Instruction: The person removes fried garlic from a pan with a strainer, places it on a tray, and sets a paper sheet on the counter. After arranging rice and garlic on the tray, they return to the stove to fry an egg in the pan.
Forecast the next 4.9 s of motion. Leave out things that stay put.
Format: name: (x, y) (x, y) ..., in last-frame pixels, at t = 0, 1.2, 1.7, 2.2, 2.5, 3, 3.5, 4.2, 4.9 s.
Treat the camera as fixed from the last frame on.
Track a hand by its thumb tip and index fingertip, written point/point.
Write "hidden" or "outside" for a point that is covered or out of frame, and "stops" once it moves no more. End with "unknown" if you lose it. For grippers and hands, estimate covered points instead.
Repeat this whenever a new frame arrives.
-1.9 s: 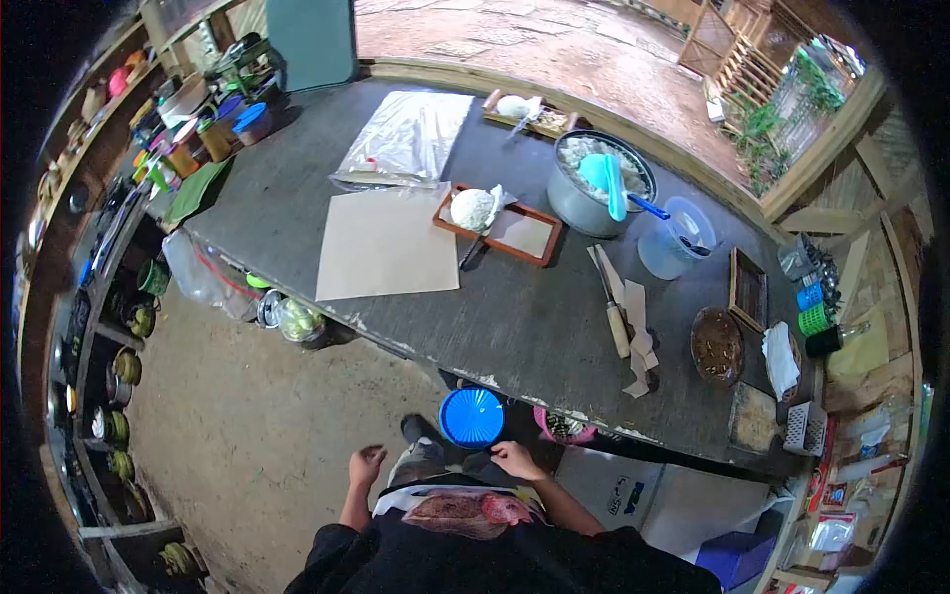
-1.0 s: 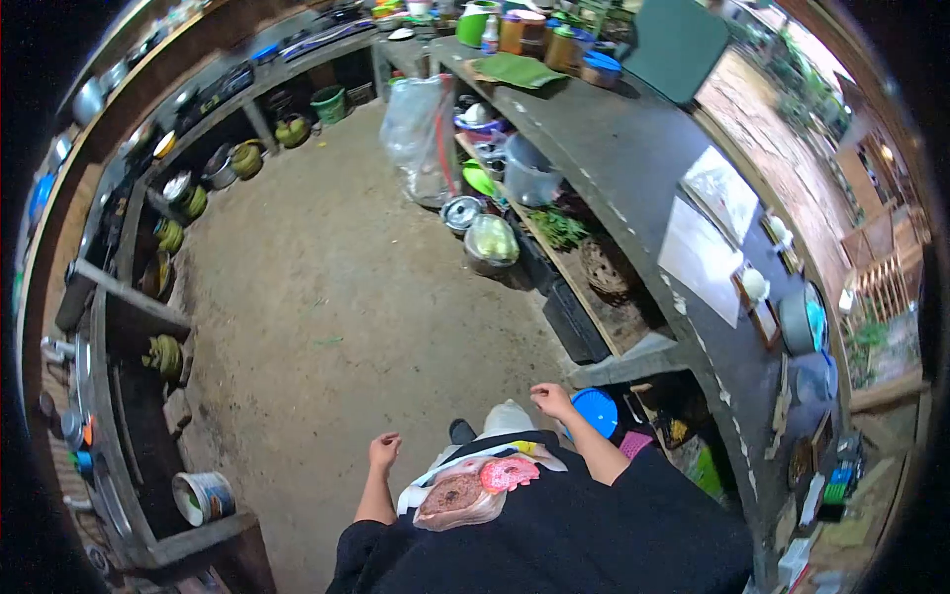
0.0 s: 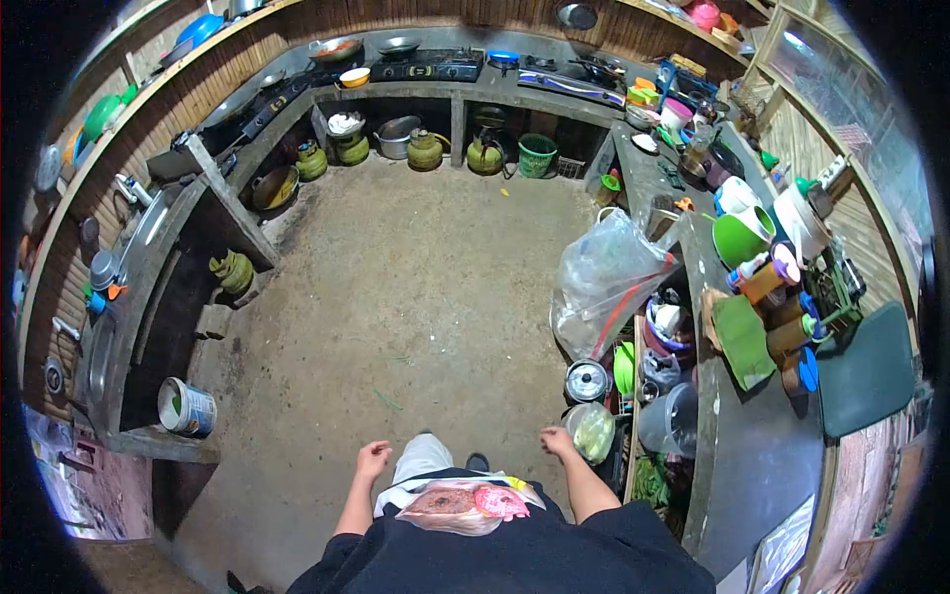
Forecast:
left hand: (390, 450)/(388, 443) (429, 234)/(427, 237) (468, 191)/(466, 194) (490, 147)/(491, 149) (508, 128)/(508, 130) (550, 104)/(550, 106) (584, 58)/(582, 55) (588, 63)/(587, 62) (599, 65)/(596, 64)
right hand: (542, 435)/(540, 432) (538, 299)/(539, 304) (567, 217)/(566, 220) (568, 173)/(571, 180) (578, 153)/(580, 157) (607, 129)/(608, 129) (627, 80)/(627, 80) (596, 67)/(597, 68) (599, 62)/(604, 65)

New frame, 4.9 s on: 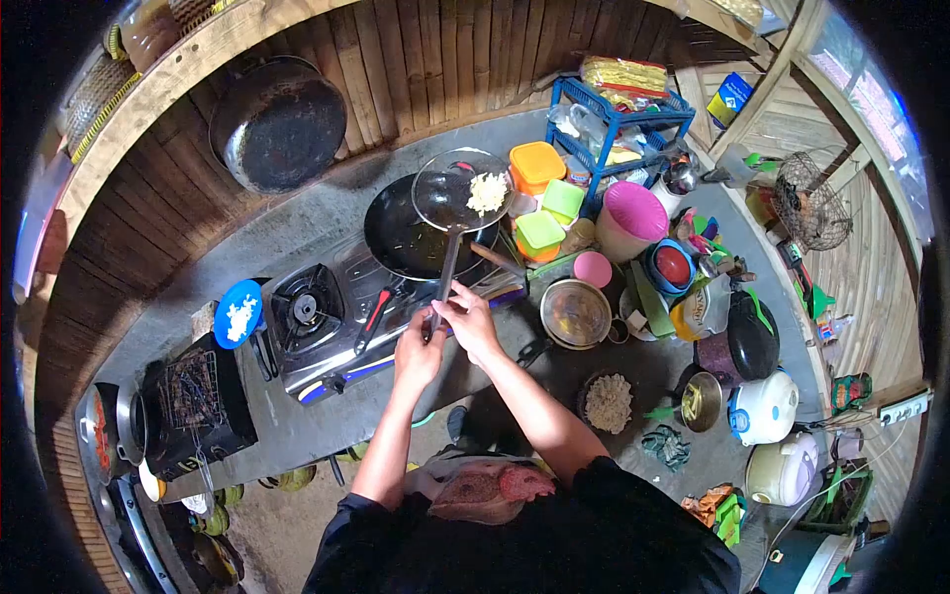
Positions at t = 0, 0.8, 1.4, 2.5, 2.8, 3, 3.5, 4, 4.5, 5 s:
long-handled wire mesh strainer: (460, 199) (445, 208) (522, 224) (517, 248) (443, 221) (427, 223) (404, 220) (399, 233) (410, 253) (592, 420)
slotted metal spatula with wooden handle: (485, 252) (485, 252) (485, 252) (485, 252) (485, 252) (484, 251) (476, 233) (493, 263) (500, 349) outside
left hand: (443, 327)/(430, 309) (445, 355)/(439, 341) (481, 399)/(482, 381) (437, 397)/(445, 376) (422, 356)/(420, 336) (421, 352)/(418, 335) (405, 355)/(404, 338) (376, 381)/(382, 369) (350, 422)/(358, 415) (458, 592)/(476, 575)
right hand: (436, 303)/(448, 279) (437, 335)/(444, 305) (484, 368)/(501, 332) (494, 367)/(504, 351) (516, 280)/(522, 267) (505, 272)/(513, 255) (508, 269)/(516, 261) (515, 315)/(521, 314) (505, 417)/(512, 409) outside

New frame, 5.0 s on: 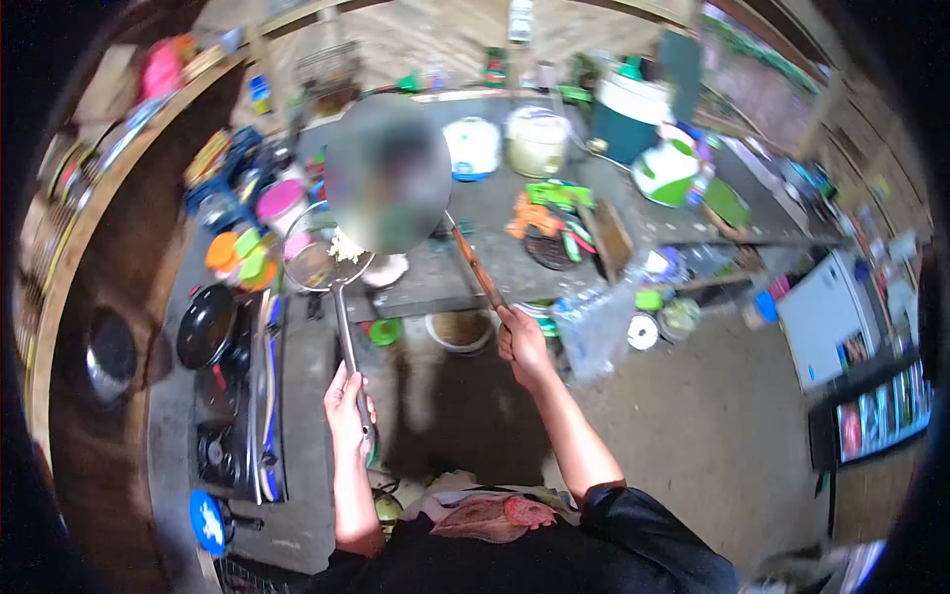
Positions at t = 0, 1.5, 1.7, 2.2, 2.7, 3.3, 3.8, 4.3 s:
long-handled wire mesh strainer: (330, 260) (833, 290) (835, 281) (848, 255) (835, 218) (823, 194) (818, 191) (816, 188)
slotted metal spatula with wooden handle: (465, 248) (844, 368) (848, 349) (863, 303) (855, 254) (842, 219) (839, 203) (836, 195)
left hand: (358, 374)/(353, 356) (807, 331)/(807, 328) (815, 318)/(814, 316) (838, 289)/(836, 288) (831, 252)/(828, 251) (825, 227)/(820, 222) stops
right hand: (503, 309)/(498, 317) (826, 414)/(823, 410) (833, 393)/(830, 389) (854, 340)/(851, 339) (850, 284)/(847, 282) (840, 247)/(837, 245) (836, 228)/(832, 226) (831, 215)/(827, 212)

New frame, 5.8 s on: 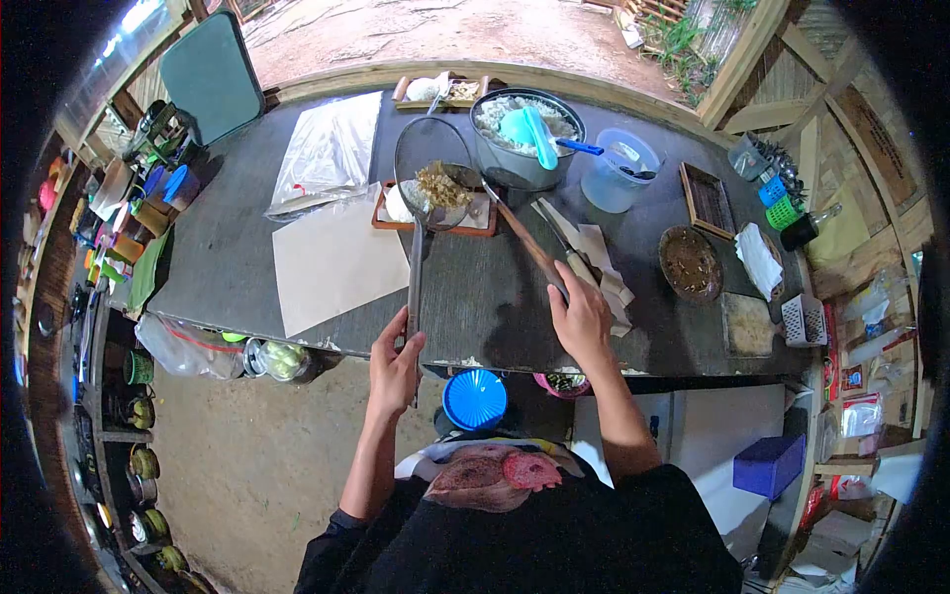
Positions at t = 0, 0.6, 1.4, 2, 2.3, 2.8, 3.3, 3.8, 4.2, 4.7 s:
long-handled wire mesh strainer: (433, 183) (434, 179) (430, 174) (426, 171) stops
slotted metal spatula with wooden handle: (512, 221) (509, 223) (505, 223) (490, 227) (492, 222) (482, 227) (481, 224) (483, 223) (490, 204) (507, 206)
left hand: (421, 333)/(409, 306) (422, 333)/(410, 307) (417, 329)/(405, 302) (412, 325)/(400, 299) (404, 322)/(395, 297) (396, 319)/(387, 297) (388, 316)/(382, 291) (381, 311)/(376, 285) (383, 319)/(376, 293) (397, 327)/(388, 297)
right hand: (554, 287)/(563, 263) (556, 290)/(564, 266) (555, 296)/(561, 267) (539, 298)/(545, 272) (541, 293)/(547, 267) (535, 293)/(541, 266) (530, 291)/(545, 277) (530, 292)/(545, 278) (531, 273)/(547, 257) (547, 263)/(560, 247)

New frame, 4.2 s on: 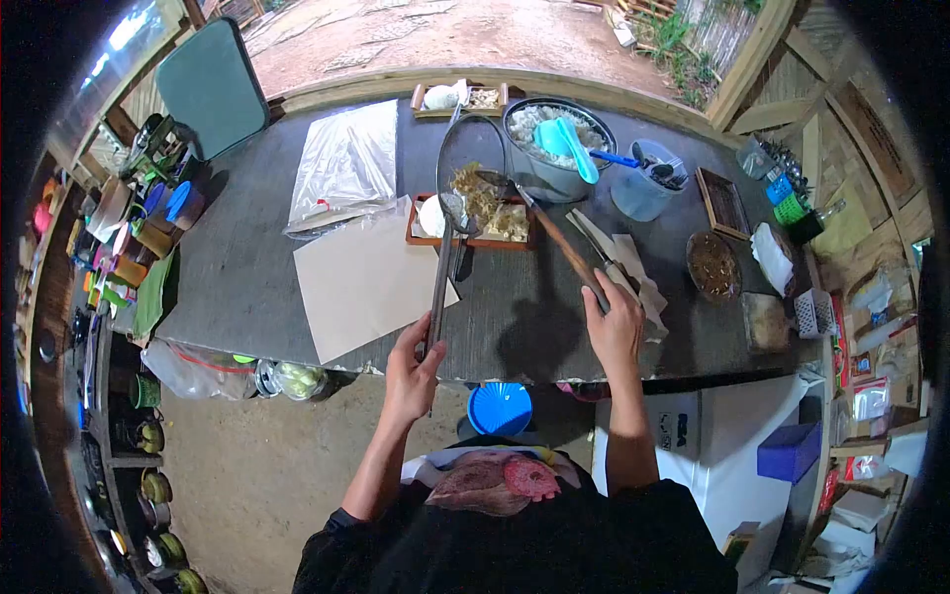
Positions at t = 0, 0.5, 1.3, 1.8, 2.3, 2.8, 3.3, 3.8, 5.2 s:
long-handled wire mesh strainer: (469, 183) (479, 184) (488, 188) (494, 186) (487, 188) (492, 192) (489, 190) stops
slotted metal spatula with wooden handle: (545, 221) (561, 223) (565, 224) (568, 228) (565, 243) (562, 249) (565, 246) (569, 236) (566, 244)
left hand: (442, 344)/(428, 316) (459, 352)/(445, 321) (474, 353)/(457, 323) stops
right hand: (589, 290)/(601, 273) (603, 279)/(612, 263) (609, 281)/(616, 265) (615, 286)/(621, 268) (614, 300)/(619, 280) (615, 313)/(618, 288) (618, 310)/(622, 286) (612, 301)/(618, 281) (610, 301)/(614, 284)

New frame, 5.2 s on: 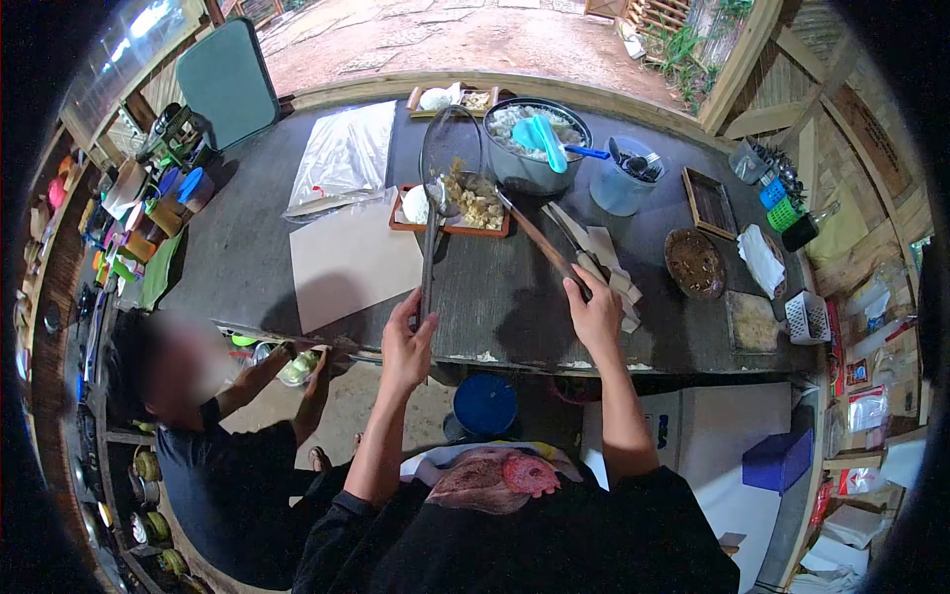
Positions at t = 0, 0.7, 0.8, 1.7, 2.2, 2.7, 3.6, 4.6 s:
slotted metal spatula with wooden handle: (525, 224) (525, 225) (524, 220) (519, 213) (522, 200) (522, 200) (521, 216) (519, 219)
right hand: (567, 279)/(575, 265) (573, 283)/(580, 268) (572, 280)/(579, 264) (555, 264)/(563, 245) (559, 254)/(568, 236) (559, 255)/(568, 237) (563, 275)/(570, 253) (563, 276)/(570, 257)

